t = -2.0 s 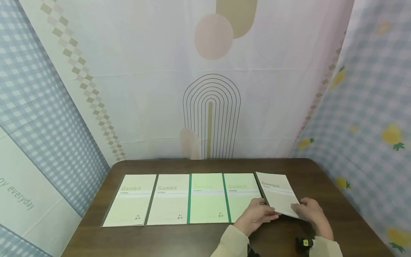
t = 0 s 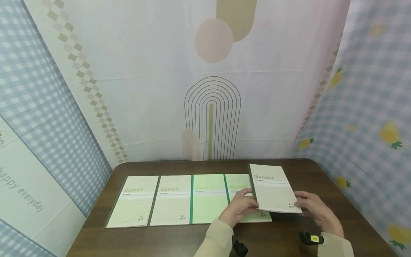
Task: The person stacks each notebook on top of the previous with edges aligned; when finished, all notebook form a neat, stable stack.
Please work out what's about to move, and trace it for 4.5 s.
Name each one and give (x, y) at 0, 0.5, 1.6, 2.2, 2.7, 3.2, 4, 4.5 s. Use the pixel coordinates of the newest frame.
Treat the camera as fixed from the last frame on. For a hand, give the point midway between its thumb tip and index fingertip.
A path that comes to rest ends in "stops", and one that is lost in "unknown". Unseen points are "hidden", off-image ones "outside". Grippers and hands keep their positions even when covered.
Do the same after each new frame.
beige notebook with gray spine: (274, 187) (265, 185) (247, 182) (233, 183) (222, 185) (214, 188) (210, 194) (211, 196)
left hand: (259, 197) (250, 194) (230, 190) (216, 192) (206, 195) (197, 197) (193, 204) (194, 207)
right hand: (295, 198) (286, 196) (267, 193) (252, 194) (242, 195) (234, 198) (229, 203) (230, 205)

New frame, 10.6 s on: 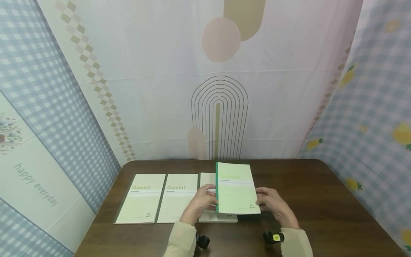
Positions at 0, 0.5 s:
green notebook with green spine: (236, 187) (226, 187)
left hand: (218, 194) (209, 194)
right hand: (256, 196) (246, 196)

